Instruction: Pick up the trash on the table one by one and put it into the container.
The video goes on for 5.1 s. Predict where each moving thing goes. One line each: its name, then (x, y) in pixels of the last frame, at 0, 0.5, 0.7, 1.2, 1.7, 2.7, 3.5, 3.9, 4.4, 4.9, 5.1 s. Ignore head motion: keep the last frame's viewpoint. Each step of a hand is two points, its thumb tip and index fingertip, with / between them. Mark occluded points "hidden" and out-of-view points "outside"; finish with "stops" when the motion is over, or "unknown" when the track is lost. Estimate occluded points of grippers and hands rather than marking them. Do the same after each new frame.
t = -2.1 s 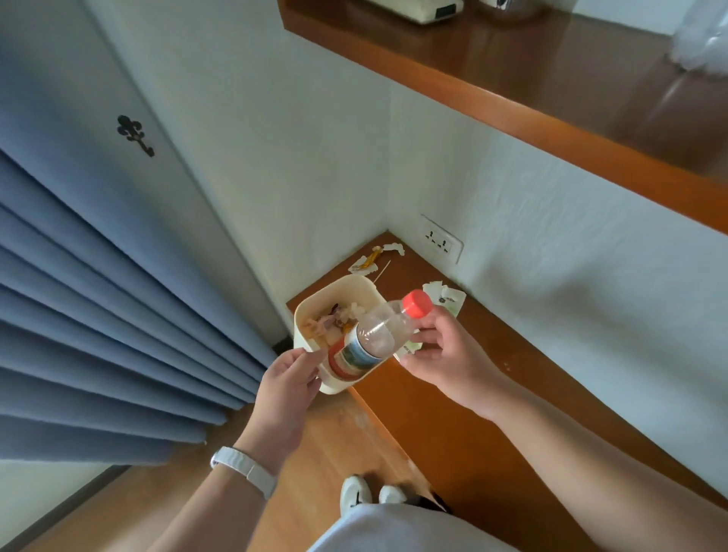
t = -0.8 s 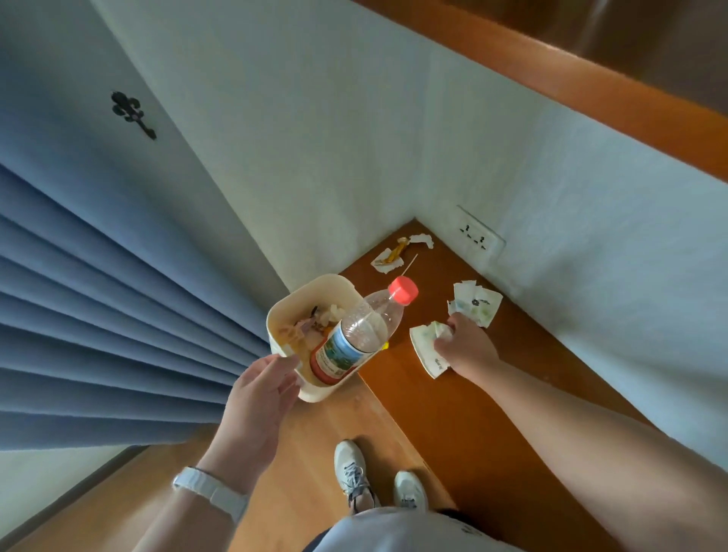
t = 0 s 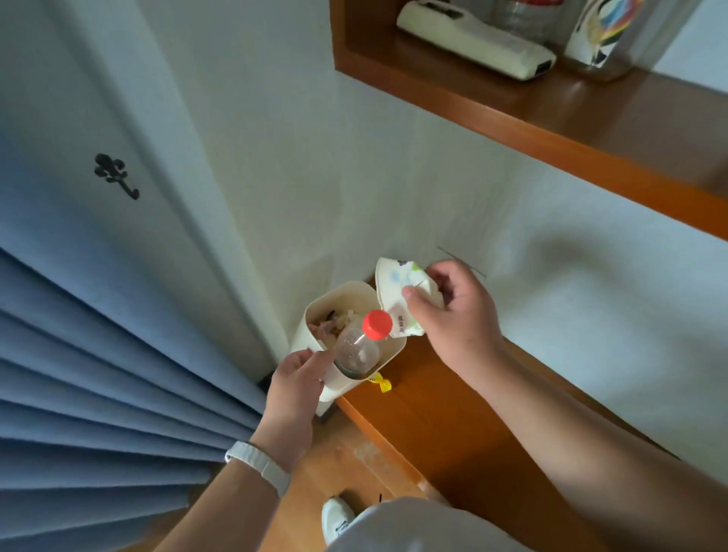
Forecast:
cream plastic bin: (347, 339) (338, 336) (336, 335) (354, 334) (380, 340) (376, 346) (371, 353) (378, 350) (385, 343) (364, 349) (348, 352)
clear bottle with red cap: (362, 346) (340, 357) (338, 352) (349, 355) (374, 368) (375, 375) (367, 380) (376, 377) (380, 369) (362, 376) (347, 380)
crushed paper cup: (405, 296) (369, 327) (368, 326) (385, 330) (408, 336) (407, 344) (399, 348) (405, 346) (413, 339) (394, 344) (383, 356)
small white paper scrap: (455, 325) (455, 325) (455, 325) (455, 325) (455, 326) (402, 299) hidden hidden hidden hidden hidden
flattened paper cup with flower print: (470, 334) (470, 334) (470, 334) (470, 334) (470, 334) hidden (462, 342) (458, 337) (470, 313) (395, 292) (354, 316)
left hand: (334, 351)/(334, 357) (309, 355)/(316, 356) (306, 351)/(310, 351) (323, 356)/(333, 361) (351, 364)/(355, 365) (345, 370)/(351, 372) (339, 375)/(348, 376) (347, 371)/(356, 373) (354, 364)/(365, 366) (330, 372)/(335, 375) (315, 377)/(320, 379)
right hand: (405, 288)/(420, 277) (374, 302)/(385, 289) (392, 302)/(399, 293) (464, 354)/(469, 332) (460, 353)/(458, 336) (400, 304)/(400, 300) (461, 347)/(479, 333) (451, 349)/(475, 337) (468, 324)/(469, 326) (404, 311)/(396, 302) (367, 330)/(363, 327)

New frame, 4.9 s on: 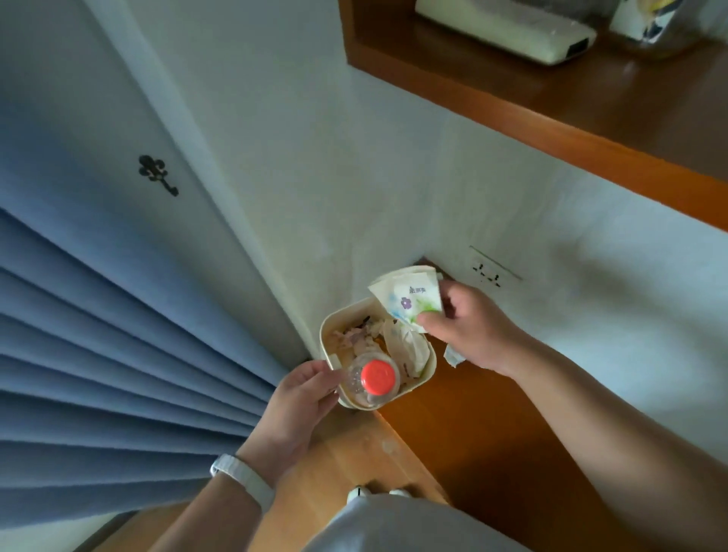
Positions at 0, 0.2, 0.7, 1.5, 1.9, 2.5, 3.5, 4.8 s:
cream plastic bin: (377, 352) (360, 354) (354, 348) (389, 336) (386, 339) (375, 359) (379, 350) (350, 371)
clear bottle with red cap: (373, 379) (356, 382) (350, 378) (382, 362) (380, 366) (376, 387) (376, 377) (351, 396)
crushed paper cup: (408, 348) (395, 361) (386, 342) (420, 333) (419, 336) (412, 372) (411, 349) (387, 378)
flattened paper cup with flower print: (409, 296) (364, 318) (349, 342) (391, 328) (389, 331) (363, 348) (379, 342) (331, 361)
crumpled white tissue: hidden hidden hidden (484, 350) (471, 331) (374, 323) (389, 329) hidden
crumpled white tissue: (454, 356) (454, 356) (454, 356) (454, 356) (454, 356) hidden (455, 354) (342, 337)
left hand: (341, 373)/(347, 375) (325, 377)/(330, 379) (321, 374)/(326, 377) (356, 352)/(365, 353) (352, 358)/(358, 365) (346, 375)/(349, 380) (348, 373)/(354, 373) (316, 393)/(323, 392)
right hand: (417, 316)/(410, 307) (378, 334)/(375, 330) (410, 307)/(410, 306) (486, 362)/(486, 349) (475, 339)/(469, 338) (380, 327)/(376, 319) (455, 359)/(455, 345) (342, 336)/(339, 317)

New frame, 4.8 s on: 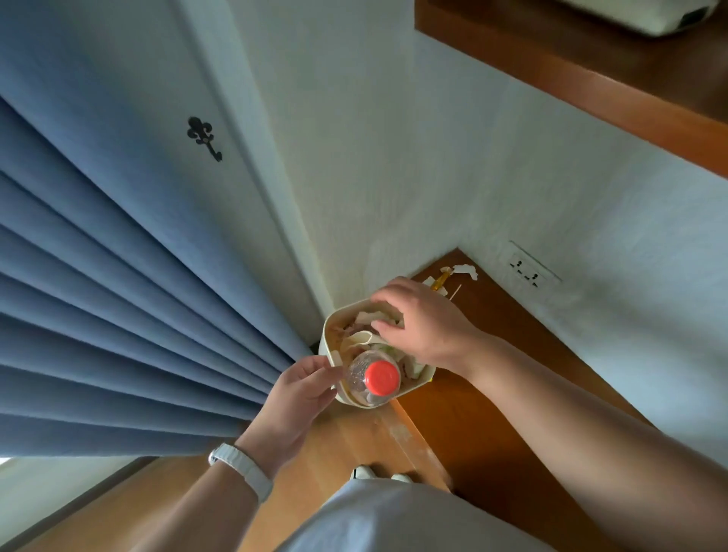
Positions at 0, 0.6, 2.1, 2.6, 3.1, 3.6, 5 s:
cream plastic bin: (375, 353) (367, 365) (356, 352) (334, 360) (340, 349) (343, 345) (354, 351)
clear bottle with red cap: (374, 378) (364, 390) (355, 381) (336, 384) (337, 373) (341, 369) (353, 375)
crushed paper cup: (413, 365) (400, 362) (393, 367) (364, 354) (369, 345) (371, 340) (385, 348)
flattened paper cup with flower print: (359, 340) (363, 357) (344, 342) (323, 352) (321, 345) (324, 340) (334, 344)
crumpled white tissue: (373, 318) (357, 334) (342, 320) (320, 332) (326, 324) (330, 320) (340, 324)
yellow candy wrapper: (430, 372) (430, 372) (371, 324) (343, 341) (350, 333) (352, 329) (364, 334)
thin wooden stick: (455, 293) (455, 293) (455, 293) (455, 293) (455, 293) (430, 325) (385, 314)
left hand: (341, 370)/(347, 371) (340, 384)/(340, 388) (326, 374)/(331, 377) (305, 380)/(312, 386) (310, 367)/(318, 373) (312, 366)/(320, 369) (327, 371)/(329, 371)
right hand: (373, 317)/(371, 298) (428, 365)/(432, 348) (374, 328)/(377, 326) (395, 321)/(398, 312) (439, 328)/(435, 309) (442, 327)/(445, 329) (393, 317)/(394, 309)

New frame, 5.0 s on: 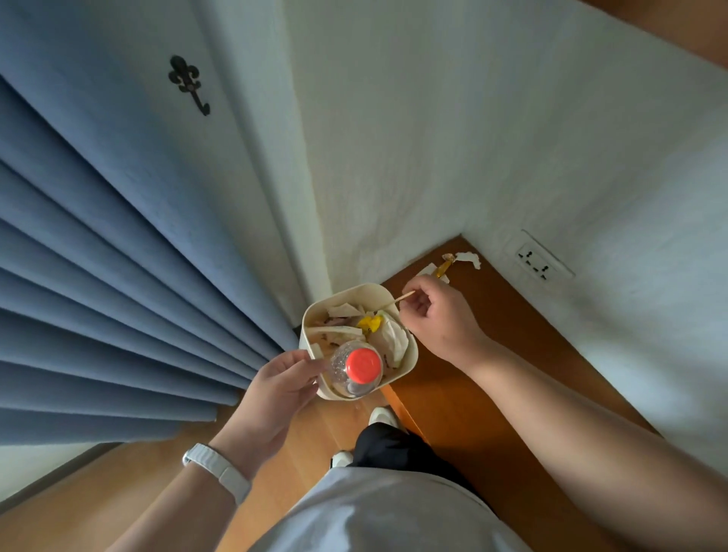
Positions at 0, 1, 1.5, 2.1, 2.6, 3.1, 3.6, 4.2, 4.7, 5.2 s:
cream plastic bin: (358, 341) (386, 323) (385, 325) (377, 335) (378, 326) (384, 316) (381, 320) (369, 333) (386, 315) (406, 305)
clear bottle with red cap: (356, 368) (383, 348) (384, 349) (377, 358) (378, 351) (380, 343) (381, 345) (365, 352) (385, 339) (402, 329)
crushed paper cup: (392, 339) (416, 320) (418, 323) (417, 342) (411, 322) (414, 312) (415, 318) (406, 333) (421, 313) (438, 303)
flattened paper cup with flower print: (336, 332) (365, 317) (363, 316) (352, 324) (355, 316) (360, 307) (358, 308) (342, 315) (362, 304) (383, 294)
crumpled white tissue: (344, 311) (371, 297) (369, 295) hidden hidden hidden hidden hidden hidden hidden
yellow candy wrapper: (370, 323) (395, 306) (394, 307) (391, 309) (389, 311) (393, 301) (393, 305) (378, 317) (398, 299) (417, 290)
thin wooden stick: (394, 302) (458, 286) (464, 305) (454, 300) (444, 296) (451, 275) (453, 293) (429, 324) (456, 284) (483, 261)
golden brown wrapper: hidden (442, 277) (446, 265) (368, 302) (369, 303) (374, 292) (374, 295) (375, 294) (376, 293) (399, 283)
torn white paper piece: (430, 272) (430, 272) (430, 272) (430, 272) (430, 272) (429, 280) (428, 261) (347, 287) (365, 289) (386, 280)
left hand: (328, 362)/(329, 362) (356, 342)/(360, 345) (351, 346)/(355, 348) (342, 355)/(346, 356) (353, 343)/(348, 348) (352, 335)/(352, 340) (345, 338)/(349, 342) (335, 345)/(335, 348) (355, 330)/(354, 331) (373, 319)/(374, 323)
right hand: (401, 305)/(402, 296) (454, 280)/(449, 273) (450, 281)/(458, 284) (372, 304)/(369, 297) (431, 263)/(429, 261) (436, 287)/(433, 279) (432, 262)/(429, 262) (345, 290)/(347, 286) (433, 246)/(432, 238) (472, 275)/(468, 262)

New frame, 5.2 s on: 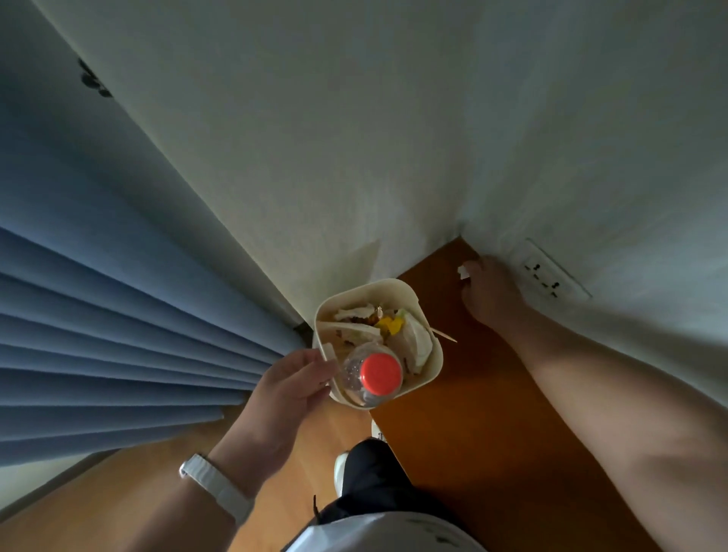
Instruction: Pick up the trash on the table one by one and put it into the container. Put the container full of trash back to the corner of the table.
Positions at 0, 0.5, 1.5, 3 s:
cream plastic bin: (378, 343) (374, 346) (336, 375) (467, 264)
clear bottle with red cap: (372, 373) (370, 375) (336, 395) (470, 276)
crushed paper cup: (415, 340) (411, 343) (382, 370) (504, 252)
flattened paper cup with flower print: (350, 330) (346, 333) (309, 352) (440, 253)
yellow candy wrapper: (391, 324) (387, 328) (353, 347) (480, 240)
torn white paper strip: (464, 271) (453, 292) (317, 331) (456, 233)
left hand: (334, 365)/(341, 363) (329, 367)/(338, 365) (290, 390)/(303, 387) (440, 282)/(446, 280)
right hand: (470, 287)/(467, 271) (459, 295)/(457, 297) (334, 316)/(345, 290) (492, 287)/(509, 263)

